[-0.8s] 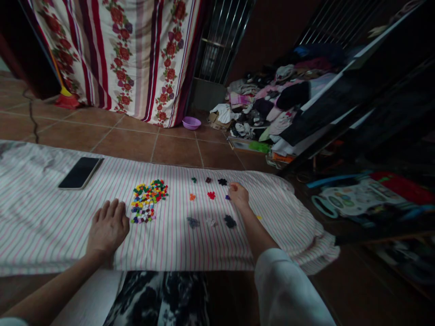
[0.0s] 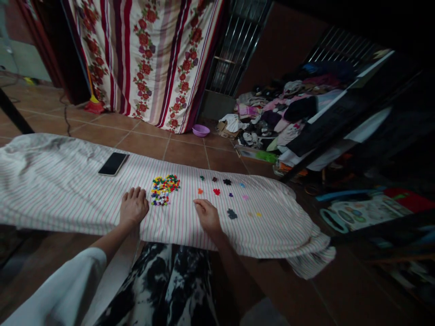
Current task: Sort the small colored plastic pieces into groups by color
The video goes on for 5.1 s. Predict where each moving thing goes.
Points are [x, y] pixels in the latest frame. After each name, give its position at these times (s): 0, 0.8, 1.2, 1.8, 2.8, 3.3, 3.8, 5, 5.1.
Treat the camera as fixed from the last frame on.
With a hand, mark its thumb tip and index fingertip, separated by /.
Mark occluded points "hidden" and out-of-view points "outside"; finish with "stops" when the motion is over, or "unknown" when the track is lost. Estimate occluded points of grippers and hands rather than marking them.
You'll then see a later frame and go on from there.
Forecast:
small pink plastic piece: hidden [169, 204] [170, 203] [174, 207] [251, 202] [249, 200] [248, 199] hidden hidden
left hand: [145, 199]/[146, 193] [142, 199]/[143, 195] [142, 199]/[142, 195] [148, 211]/[148, 200] [143, 227]/[149, 202] [145, 230]/[151, 203] [145, 230]/[147, 203] [153, 221]/[152, 200] [159, 217]/[155, 197]
right hand: [198, 206]/[192, 203] [171, 206]/[168, 202] [171, 204]/[169, 203] [174, 210]/[172, 208] [254, 205]/[251, 203] [253, 203]/[249, 201] [252, 202]/[247, 200] [183, 194]/[180, 186] [184, 194]/[183, 186]

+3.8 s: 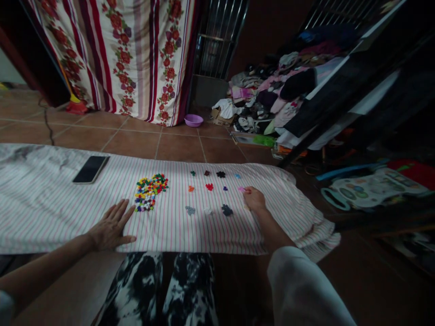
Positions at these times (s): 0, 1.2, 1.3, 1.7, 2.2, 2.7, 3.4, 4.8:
left hand: [132, 238]/[132, 208] [139, 228]/[137, 204] [145, 223]/[140, 200] [160, 198]/[158, 181] [168, 192]/[167, 180] [157, 206]/[160, 193] [150, 199]/[151, 184] [142, 216]/[146, 197]
right hand: [247, 193]/[243, 191] [171, 194]/[168, 185] [173, 194]/[171, 185] stops

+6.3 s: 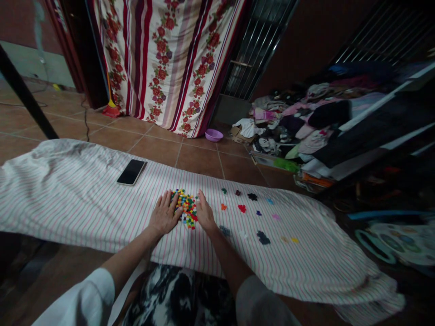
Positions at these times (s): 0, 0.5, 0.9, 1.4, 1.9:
right hand: [198, 203]/[197, 190] [192, 191]/[186, 188] [186, 191]/[184, 190] [188, 187]/[186, 189] [206, 188]/[203, 185]

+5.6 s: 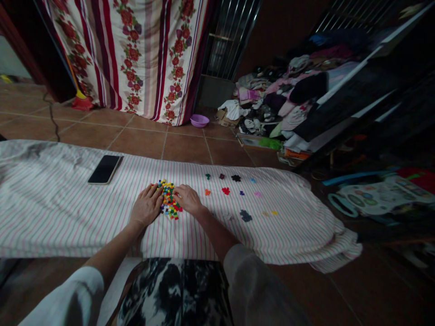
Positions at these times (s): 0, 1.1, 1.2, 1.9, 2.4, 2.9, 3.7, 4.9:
small tan plastic piece: hidden [174, 190] [174, 191] [256, 200] [260, 210] [257, 212] [254, 213] hidden
right hand: [174, 196]/[172, 196] [176, 193]/[172, 190] [177, 192]/[173, 190] [260, 204]/[255, 201] [263, 216]/[257, 212] [261, 216]/[254, 212] [258, 216]/[251, 213] [203, 195]/[198, 192]

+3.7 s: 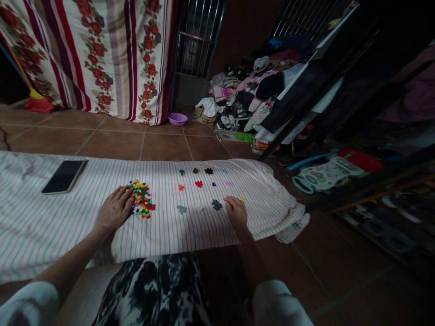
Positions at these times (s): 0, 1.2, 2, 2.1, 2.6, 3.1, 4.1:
right hand: [228, 202]/[223, 200] [178, 190]/[173, 188] [182, 174]/[179, 171] [182, 174]/[179, 172] [179, 174]/[176, 171] [182, 173]/[181, 168] [191, 171]/[189, 166]

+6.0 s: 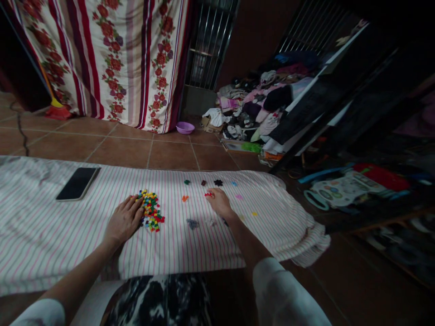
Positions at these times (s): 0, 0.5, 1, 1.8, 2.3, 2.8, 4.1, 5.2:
left hand: [141, 215]/[144, 210] [142, 214]/[144, 209] [141, 214]/[143, 209] [141, 214]/[143, 208] [140, 215]/[143, 210] [138, 214]/[144, 207] [134, 218]/[135, 205] [130, 217]/[133, 209]
right hand: [208, 196]/[206, 192] [205, 199]/[202, 196] [204, 199]/[200, 198] [202, 199]/[199, 196] [208, 197]/[204, 193] [190, 223]/[184, 215] [189, 225]/[186, 216] [181, 241]/[172, 235]

